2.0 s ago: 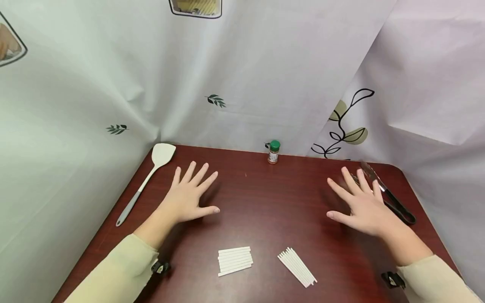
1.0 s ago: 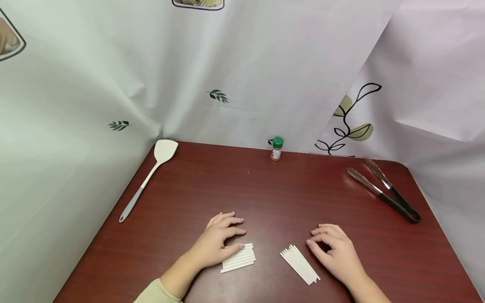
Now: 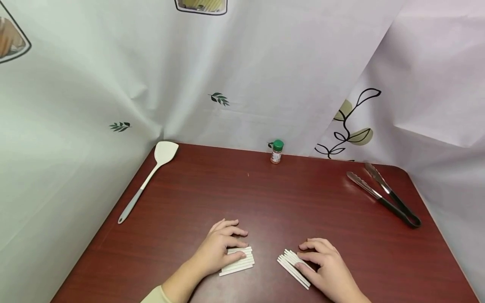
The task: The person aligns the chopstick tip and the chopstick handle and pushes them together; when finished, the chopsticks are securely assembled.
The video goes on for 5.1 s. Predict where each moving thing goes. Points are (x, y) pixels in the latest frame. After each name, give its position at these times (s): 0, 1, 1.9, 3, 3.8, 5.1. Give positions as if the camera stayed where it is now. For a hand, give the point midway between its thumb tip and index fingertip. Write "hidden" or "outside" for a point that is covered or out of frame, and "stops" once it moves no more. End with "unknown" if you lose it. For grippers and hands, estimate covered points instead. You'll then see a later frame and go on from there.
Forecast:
white chopstick handle: (237, 249) (229, 231) (249, 225) (253, 231) stops
white chopstick tip: (302, 261) (314, 231) (286, 226) (283, 235) stops
left hand: (243, 255) (238, 234) (257, 230) (261, 239) stops
right hand: (294, 266) (308, 229) (272, 228) (266, 239) stops

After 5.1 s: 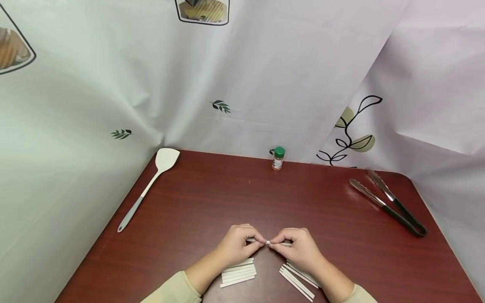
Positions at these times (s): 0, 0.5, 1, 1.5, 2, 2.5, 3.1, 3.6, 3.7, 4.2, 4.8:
white chopstick handle: (253, 241) (253, 233) (257, 233) (250, 238) (245, 234) (237, 222) (231, 218) (225, 217) (224, 217) stops
white chopstick tip: (284, 244) (281, 234) (278, 218) (260, 211) (251, 209) (240, 198) (234, 195) (231, 194) (230, 194) (228, 191) (227, 190)
left hand: (262, 247) (257, 235) (250, 245) (248, 249) (243, 245) (235, 233) (228, 228) (222, 225) (221, 224) (220, 223) (218, 221)
right hand: (267, 249) (275, 239) (279, 214) (259, 202) (247, 204) (234, 198) (227, 198) (224, 195) (223, 195) stops

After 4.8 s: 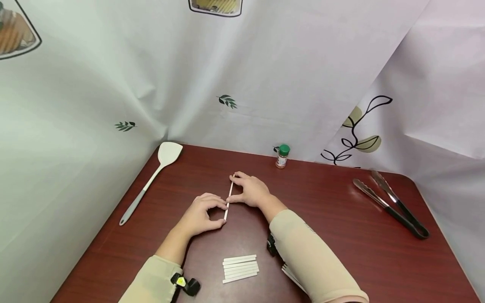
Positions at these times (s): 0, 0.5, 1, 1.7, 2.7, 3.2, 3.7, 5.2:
white chopstick tip: (311, 267) (311, 267) (311, 267) (311, 267) (318, 270) (314, 274) (314, 277) (323, 268)
left hand: (222, 218) (222, 205) (222, 209) (238, 238) (254, 260) (252, 267) (252, 270) (252, 264)
right hand: (224, 189) (244, 197) (289, 207) (304, 235) (295, 266) (291, 271) (290, 275) (294, 258)

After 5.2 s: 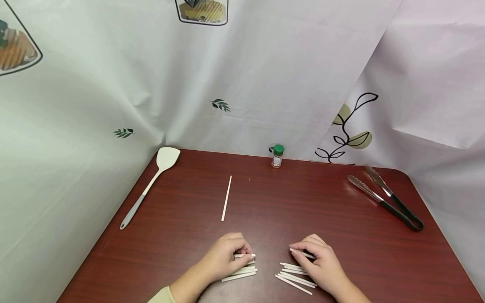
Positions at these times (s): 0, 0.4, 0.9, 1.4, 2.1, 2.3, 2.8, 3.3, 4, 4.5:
white chopstick handle: (242, 256) (248, 256) (252, 262) (259, 272) stops
white chopstick tip: (305, 254) (301, 258) (298, 266) (290, 277) stops
left hand: (249, 261) (255, 261) (258, 267) (266, 280) stops
right hand: (289, 254) (288, 260) (285, 271) (276, 284) stops

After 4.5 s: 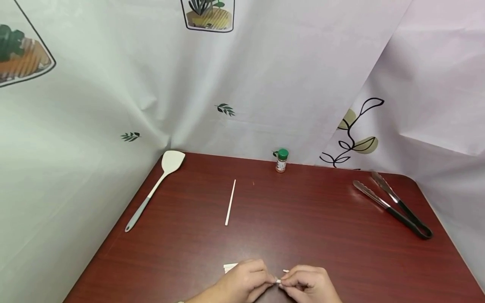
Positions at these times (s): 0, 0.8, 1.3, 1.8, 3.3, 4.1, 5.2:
white chopstick handle: (264, 280) (273, 281) (272, 265) (248, 228) (240, 218) (238, 214) (236, 212)
white chopstick tip: (292, 283) (296, 254) (278, 226) (256, 197) (245, 194) (241, 191) (240, 190)
left hand: (272, 287) (275, 293) (271, 277) (243, 240) (236, 228) (234, 224) (235, 223)
right hand: (280, 292) (294, 250) (274, 218) (252, 192) (240, 191) stops

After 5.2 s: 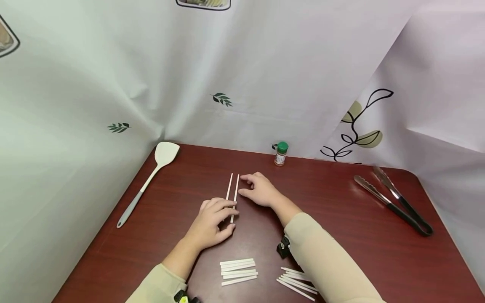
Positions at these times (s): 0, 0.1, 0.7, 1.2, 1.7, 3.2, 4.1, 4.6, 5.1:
white chopstick handle: (236, 261) (236, 261) (236, 261) (236, 261) (236, 261) (249, 267) (250, 268) (246, 256) (249, 246)
white chopstick tip: (296, 271) (296, 271) (296, 271) (296, 271) (296, 271) (300, 273) (301, 274) (309, 258) (311, 255)
left hand: (232, 221) (232, 221) (237, 232) (245, 254) (246, 267) (246, 271) (248, 270) (249, 259) (256, 249)
right hand: (237, 186) (239, 188) (264, 214) (289, 241) (289, 247) (285, 282) (287, 284) (295, 261) (296, 255)

